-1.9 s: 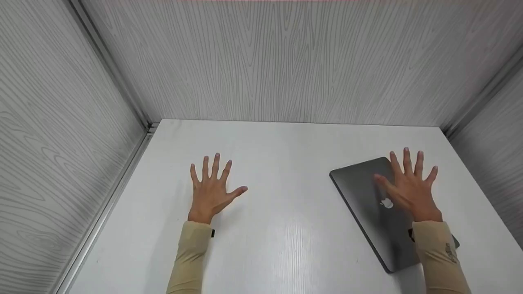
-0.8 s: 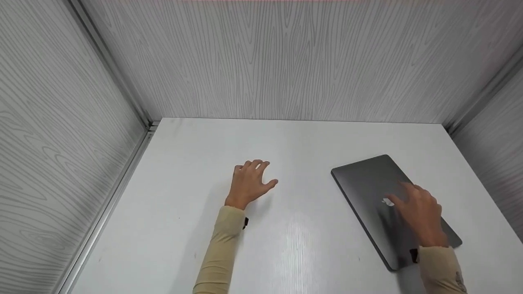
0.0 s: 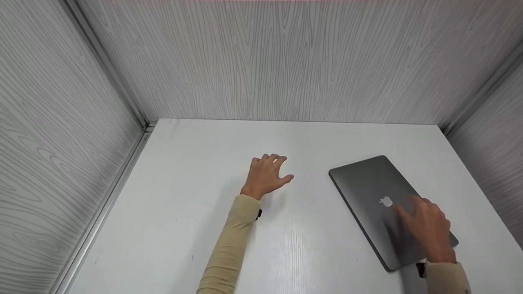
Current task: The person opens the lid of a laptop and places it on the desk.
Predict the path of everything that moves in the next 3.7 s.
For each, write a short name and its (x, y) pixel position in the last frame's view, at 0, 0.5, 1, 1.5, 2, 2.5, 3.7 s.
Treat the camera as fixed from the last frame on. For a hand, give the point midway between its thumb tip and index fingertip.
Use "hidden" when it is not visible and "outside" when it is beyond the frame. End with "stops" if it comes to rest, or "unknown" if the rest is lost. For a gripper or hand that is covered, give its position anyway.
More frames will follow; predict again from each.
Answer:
left hand: (286, 163) (295, 165) (307, 171) (313, 174) (320, 176) (326, 174) (340, 181)
right hand: (398, 200) (400, 209) (399, 223) (397, 227) stops

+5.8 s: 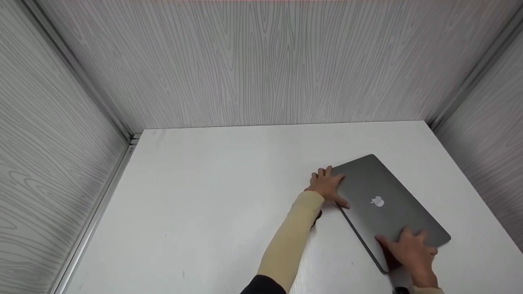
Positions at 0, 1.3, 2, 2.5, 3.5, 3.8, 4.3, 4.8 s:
gray Apple laptop: (379, 207) (374, 205) (372, 203) (369, 202) (358, 201) (355, 200) (348, 199) (342, 198)
left hand: (343, 186) (339, 187) (338, 186) (334, 187) (325, 190) (321, 192) (315, 193) (310, 194)

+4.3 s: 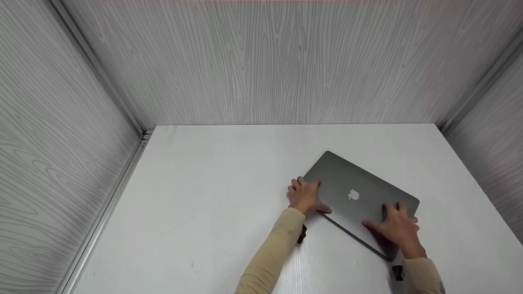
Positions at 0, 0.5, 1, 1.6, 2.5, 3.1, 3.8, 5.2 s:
gray Apple laptop: (355, 199) (349, 198) (342, 197) (335, 197) (330, 197) (326, 198) (318, 198) (303, 205)
left hand: (322, 192) (317, 193) (311, 194) (305, 195) (304, 184) (300, 188) (291, 191) (275, 202)
right hand: (370, 210) (365, 208) (359, 206) (353, 204) (350, 205) (346, 204) (338, 203) (325, 207)

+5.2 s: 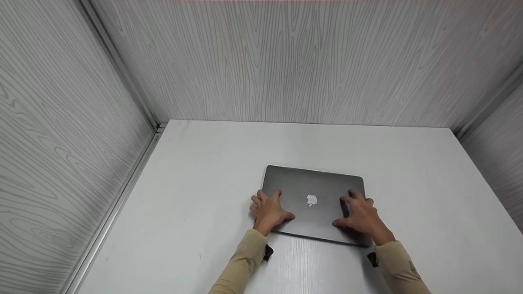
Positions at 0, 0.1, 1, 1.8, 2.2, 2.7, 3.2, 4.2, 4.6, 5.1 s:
left hand: (284, 200) (283, 200) (280, 208) (261, 194) (259, 198) (260, 210) (256, 217) (254, 222) unknown
right hand: (334, 207) (333, 207) (331, 211) (329, 198) (325, 202) (316, 223) (312, 229) stops

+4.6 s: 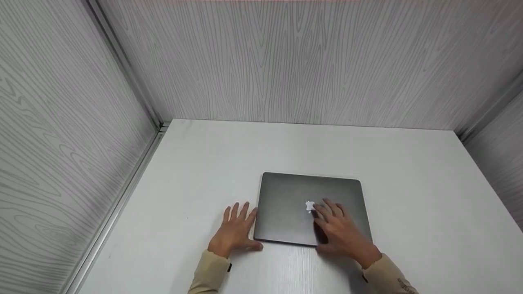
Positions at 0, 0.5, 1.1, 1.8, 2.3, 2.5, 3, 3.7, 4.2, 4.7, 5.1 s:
right hand: (313, 230) (316, 231) (318, 228) (317, 226) (327, 226) (334, 226) (358, 226) (372, 225) (378, 222) (378, 213) (377, 209)

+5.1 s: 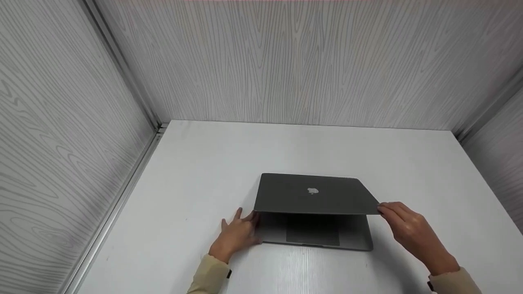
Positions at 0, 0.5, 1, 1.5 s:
right hand: (377, 207) (378, 201) (378, 200) (378, 185)

